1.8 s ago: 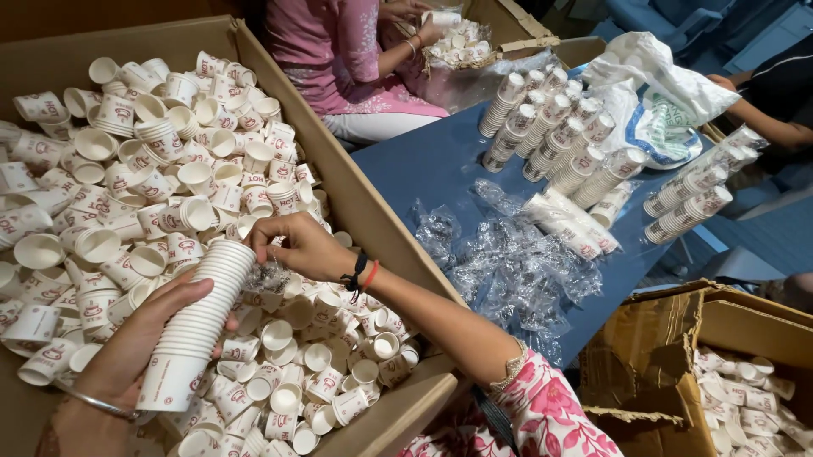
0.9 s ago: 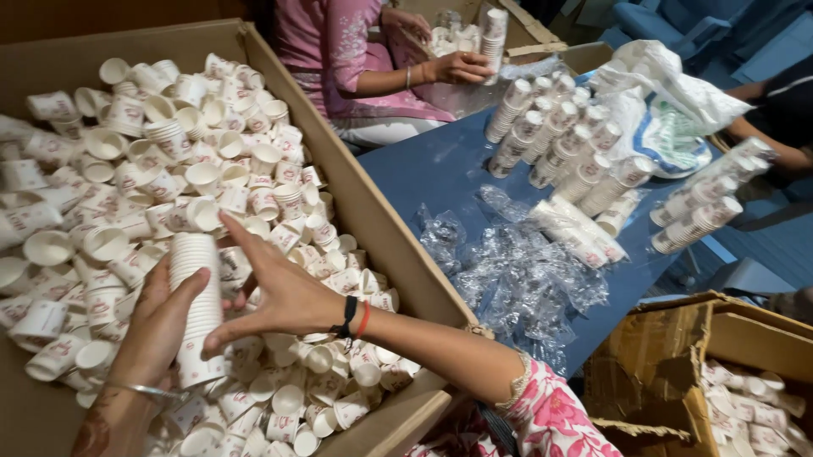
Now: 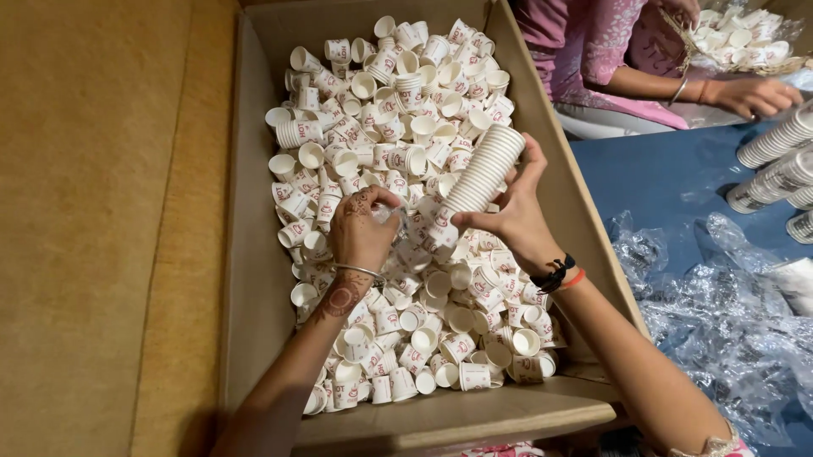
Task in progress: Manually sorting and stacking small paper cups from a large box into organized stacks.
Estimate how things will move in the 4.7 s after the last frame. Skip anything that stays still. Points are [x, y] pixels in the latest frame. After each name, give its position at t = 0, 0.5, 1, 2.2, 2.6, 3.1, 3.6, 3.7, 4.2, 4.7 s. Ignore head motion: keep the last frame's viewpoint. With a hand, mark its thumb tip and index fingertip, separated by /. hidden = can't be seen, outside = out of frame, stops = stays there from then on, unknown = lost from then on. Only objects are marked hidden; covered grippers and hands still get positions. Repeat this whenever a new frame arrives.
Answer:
stack of white paper cups: [476, 182] [484, 178] [486, 177] [481, 181] [479, 180] [476, 182] [471, 185] [471, 185] [456, 196] [447, 199]
clear plastic sleeve: [410, 231] [418, 238] [416, 240] [426, 229] [430, 228] [425, 231] [427, 231] [427, 231] [426, 231] [421, 222]
left hand: [400, 214]/[393, 208] [403, 209]/[408, 210] [401, 219]/[400, 211] [420, 234]/[430, 210] [424, 238]/[429, 202] [411, 236]/[421, 213] [429, 245]/[426, 204] [430, 247]/[425, 204] [436, 251]/[423, 197] [432, 246]/[423, 189]
right hand: [456, 220]/[520, 135] [463, 211]/[534, 133] [464, 210]/[537, 133] [455, 215]/[531, 137] [449, 218]/[520, 146] [445, 221]/[518, 145] [444, 222]/[518, 147] [445, 222]/[519, 147] [455, 206]/[490, 178] [456, 205]/[475, 190]

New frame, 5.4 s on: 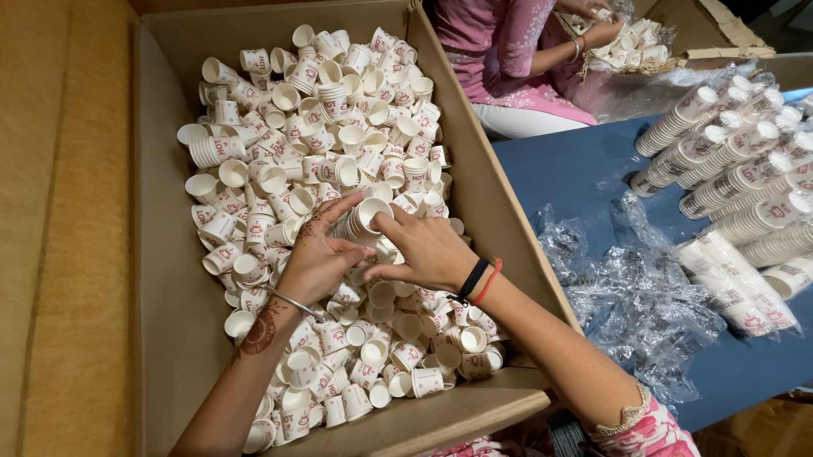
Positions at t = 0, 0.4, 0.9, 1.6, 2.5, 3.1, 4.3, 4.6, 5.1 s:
stack of white paper cups: [362, 223] [375, 245] [374, 250] [359, 242] [374, 252] [370, 277] [374, 283] [386, 288] [389, 275]
clear plastic sleeve: [356, 235] [372, 249] [374, 250] [359, 242] [374, 252] [370, 277] [374, 283] [386, 288] [389, 275]
left hand: [368, 256]/[360, 199] [387, 269]/[386, 210] [378, 268]/[375, 212] [363, 246]/[361, 205] [375, 240]/[364, 210] [397, 251]/[380, 215] [387, 252]/[374, 226] [380, 257]/[365, 240] [374, 241]/[361, 238]
right hand: [368, 274]/[386, 228] [393, 265]/[384, 248] [396, 271]/[366, 240] [363, 262]/[358, 230] [395, 227]/[379, 206] [394, 215]/[390, 194] [379, 229]/[374, 196] [371, 237]/[360, 199] [373, 235]/[370, 200]

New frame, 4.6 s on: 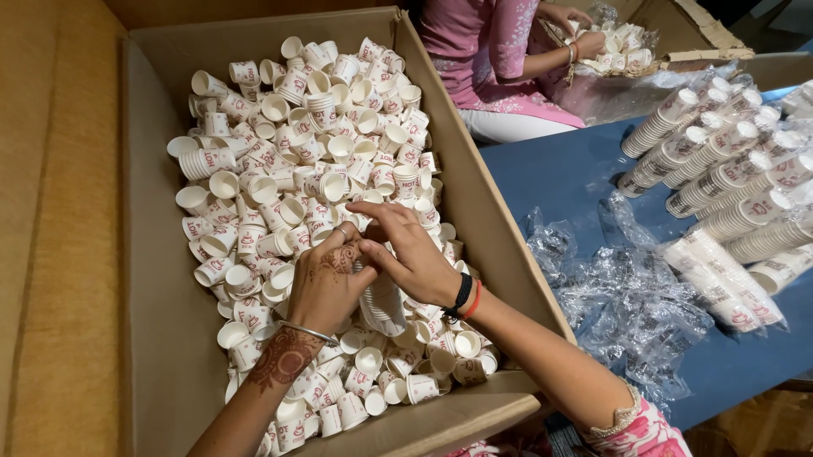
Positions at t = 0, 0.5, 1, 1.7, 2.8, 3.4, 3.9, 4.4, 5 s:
stack of white paper cups: [380, 294] [382, 281] [346, 219] [356, 214] [356, 218] [354, 216] [638, 114] [695, 201] [699, 200]
clear plastic sleeve: [380, 294] [382, 281] [346, 219] [356, 214] [356, 218] [354, 216] [638, 114] [695, 201] [699, 200]
left hand: [374, 263]/[358, 247] [367, 247]/[354, 244] [297, 202]/[309, 222] [323, 209]/[317, 207] [331, 216]/[327, 210] [316, 208]/[319, 207] [280, 196]/[298, 176] [285, 204]/[305, 178] [325, 330]/[314, 296]
right hand: [364, 244]/[353, 206] [366, 242]/[362, 207] [367, 238]/[376, 194] [369, 239]/[383, 199] [371, 240]/[384, 202] [371, 238]/[388, 192] [641, 123]/[718, 94] [721, 188]/[762, 171] [408, 219]/[419, 183]

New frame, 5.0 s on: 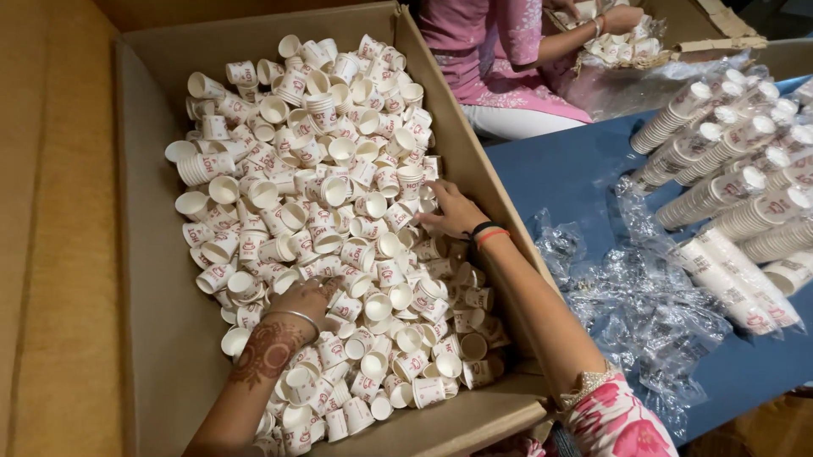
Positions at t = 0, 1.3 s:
left hand: [335, 332]/[324, 299] [346, 383]/[368, 348]
right hand: [416, 218]/[426, 182] [402, 279]/[391, 266]

